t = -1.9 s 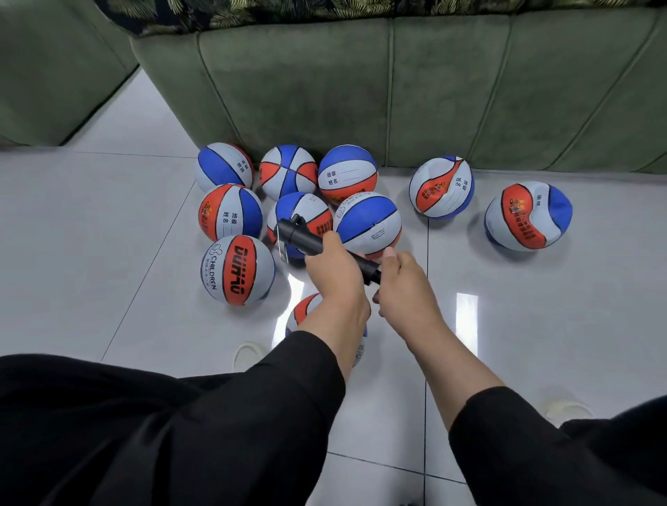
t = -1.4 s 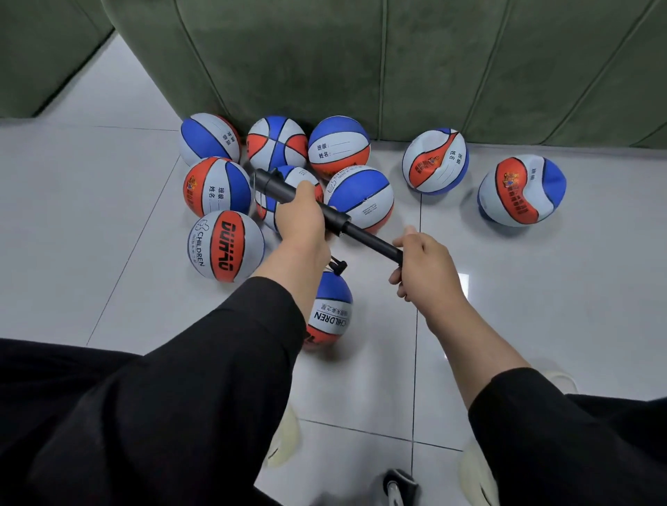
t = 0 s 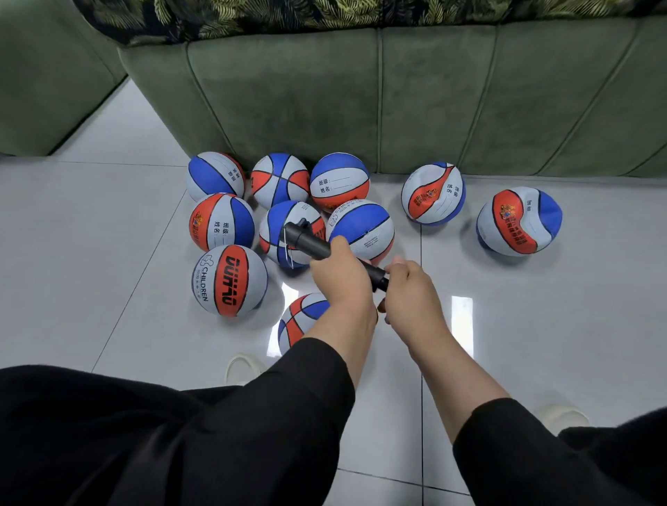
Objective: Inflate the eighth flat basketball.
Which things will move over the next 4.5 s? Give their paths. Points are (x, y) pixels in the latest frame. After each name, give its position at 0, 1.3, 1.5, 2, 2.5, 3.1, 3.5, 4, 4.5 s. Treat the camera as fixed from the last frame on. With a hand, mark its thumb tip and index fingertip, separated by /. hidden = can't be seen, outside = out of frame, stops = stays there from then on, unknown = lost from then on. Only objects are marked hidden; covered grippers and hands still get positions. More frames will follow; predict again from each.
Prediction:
left hand: (343, 245)/(344, 247) (336, 240)/(332, 243) (349, 245)/(344, 248) (322, 240)/(318, 241) (330, 239)/(327, 239) (346, 242)/(342, 244) (311, 238)/(309, 240) (342, 242)/(336, 245) (324, 242)/(319, 244)
right hand: (397, 257)/(381, 277) (409, 257)/(394, 270) (400, 255)/(385, 274) (409, 259)/(394, 275) (403, 254)/(388, 276) (399, 252)/(385, 274) (409, 263)/(392, 274) (394, 252)/(381, 275) (410, 261)/(394, 273)

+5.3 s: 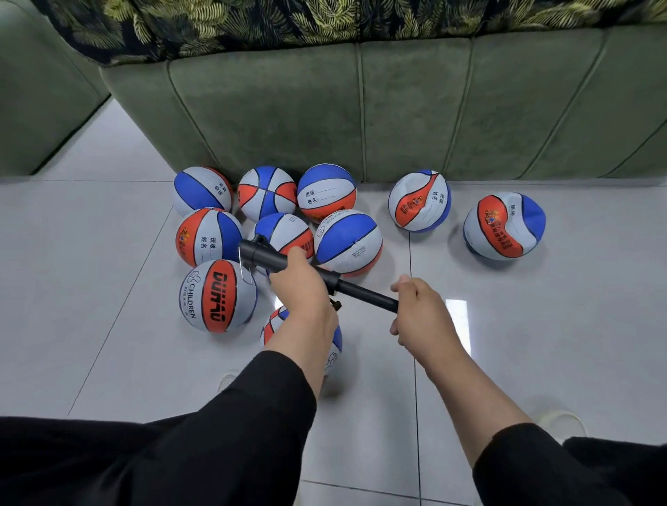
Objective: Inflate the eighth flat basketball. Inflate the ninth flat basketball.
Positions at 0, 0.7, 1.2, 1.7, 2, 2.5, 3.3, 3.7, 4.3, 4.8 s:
black hand pump: (321, 279) (335, 269) (374, 282) (373, 298) (362, 292) (337, 284) (323, 281) (351, 232) (495, 173) (567, 110)
red, white and blue basketball: (302, 339) (302, 339) (302, 339) (305, 327) (290, 314) (283, 308) (275, 315) (277, 313) (288, 317) (288, 317)
left hand: (304, 253)/(302, 257) (344, 246)/(348, 261) (350, 273)/(353, 284) (318, 341)/(288, 296) (310, 323)/(287, 285) (304, 331)/(281, 283) (304, 338)/(285, 284) (304, 321)/(283, 276) (365, 237)/(355, 225) (419, 197)/(407, 195)
right hand: (401, 280)/(388, 289) (367, 292)/(361, 288) (372, 302)/(370, 301) (356, 314)/(363, 313) (344, 305)/(354, 305) (319, 293)/(328, 305) (313, 299)/(318, 301) (329, 249)/(337, 255) (460, 207)/(467, 219) (521, 143)/(524, 162)

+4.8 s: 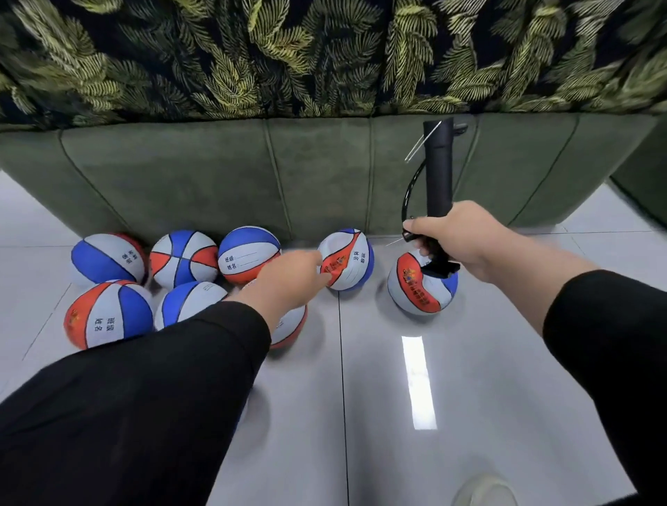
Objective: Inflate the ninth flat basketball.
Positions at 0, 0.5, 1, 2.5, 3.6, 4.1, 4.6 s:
black hand pump: (439, 196) (471, 205) (510, 218) (372, 135) (391, 123) (392, 122) (385, 124)
dented red, white and blue basketball: (422, 282) (422, 282) (421, 281) (243, 196) (260, 181) (264, 181) (267, 194)
left hand: (325, 270)/(317, 267) (404, 272)/(388, 265) (424, 285)/(390, 264) (177, 147)/(220, 186) (219, 142)/(243, 183) (272, 159)/(217, 128) (295, 206)/(222, 138)
right hand: (405, 224)/(412, 239) (443, 228)/(449, 239) (484, 237)/(486, 247) (290, 139)/(303, 190) (309, 120)/(305, 159) (308, 110)/(316, 165) (306, 117)/(313, 162)

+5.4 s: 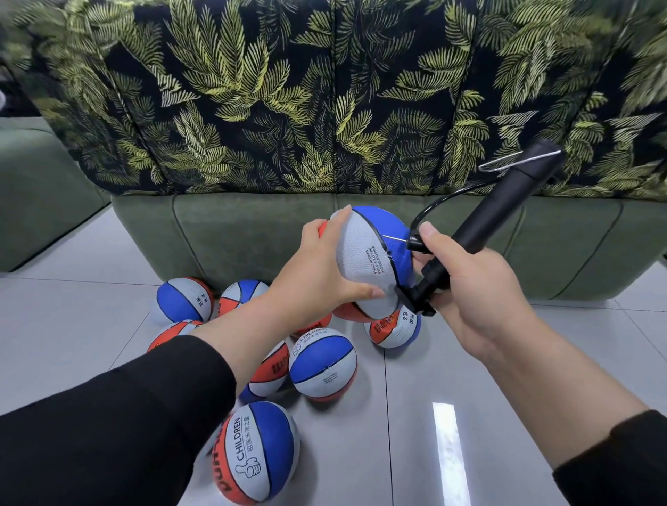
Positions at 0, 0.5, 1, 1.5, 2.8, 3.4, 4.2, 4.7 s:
black hand pump: (483, 223) (472, 217) (468, 216) (440, 217) (444, 231) (432, 411) (408, 409) (361, 418)
dented red, white and blue basketball: (364, 264) (358, 265) (361, 269) (364, 270) (347, 307) (360, 453) (349, 475) (349, 475)
left hand: (380, 294)/(348, 206) (377, 277)/(342, 205) (379, 278)/(343, 206) (381, 276)/(352, 208) (370, 292)/(335, 244) (380, 438)/(362, 381) (354, 401)/(356, 421) (356, 390)/(363, 403)
right hand: (422, 226)/(410, 244) (412, 227)/(415, 252) (415, 231)/(421, 248) (403, 241)/(427, 253) (405, 253)/(417, 251) (433, 431)/(426, 439) (433, 404)/(413, 432) (421, 444)/(394, 474)

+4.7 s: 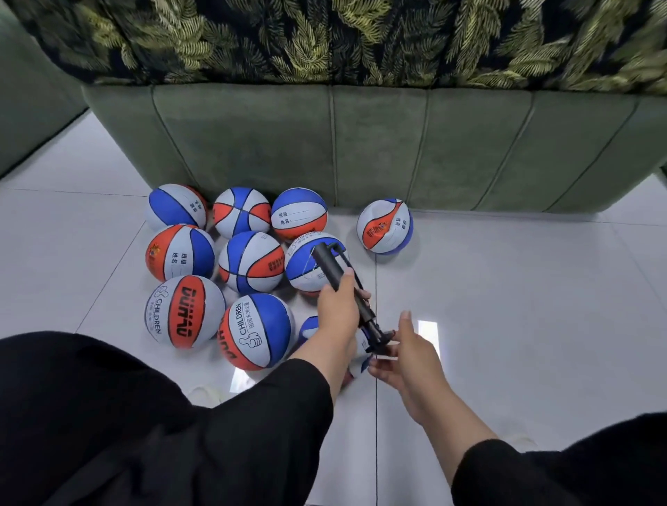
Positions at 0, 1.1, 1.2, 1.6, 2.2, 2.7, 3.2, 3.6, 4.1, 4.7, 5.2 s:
black hand pump: (351, 295) (341, 297) (336, 291) (337, 296) (335, 292) (331, 284) (340, 282) (337, 287) (340, 278) (341, 282) (343, 285)
left hand: (348, 272)/(353, 284) (347, 282)/(349, 287) (336, 271)/(338, 276) (339, 279)/(345, 286) (331, 269)/(334, 275) (323, 258)/(324, 266) (343, 265)/(346, 273) (328, 266)/(334, 273) (335, 255)/(336, 264) (350, 271)/(352, 274) (348, 271)/(351, 275)
right hand: (404, 312)/(378, 337) (394, 302)/(373, 326) (396, 298)/(372, 319) (402, 300)/(379, 320) (402, 302)/(377, 318) (402, 296)/(378, 310) (396, 289)/(371, 308) (405, 292)/(385, 314) (406, 285)/(385, 299) (397, 287)/(377, 306) (409, 289)/(392, 305)

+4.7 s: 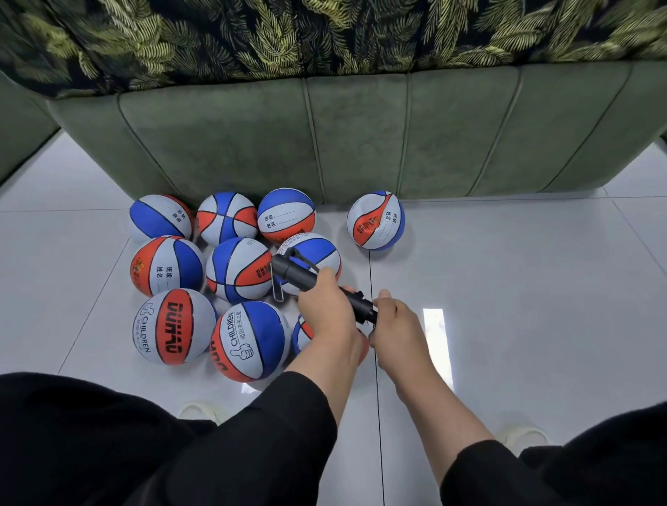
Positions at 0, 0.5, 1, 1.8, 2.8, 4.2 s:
left hand: (333, 276)/(336, 279) (331, 276)/(335, 280) (305, 259)/(305, 265) (302, 258)/(304, 266) (323, 265)/(326, 273) (312, 259)/(314, 268)
right hand: (384, 289)/(365, 310) (396, 290)/(380, 309) (398, 289)/(382, 316) (399, 286)/(385, 314) (395, 288)/(384, 316) (402, 288)/(389, 319)

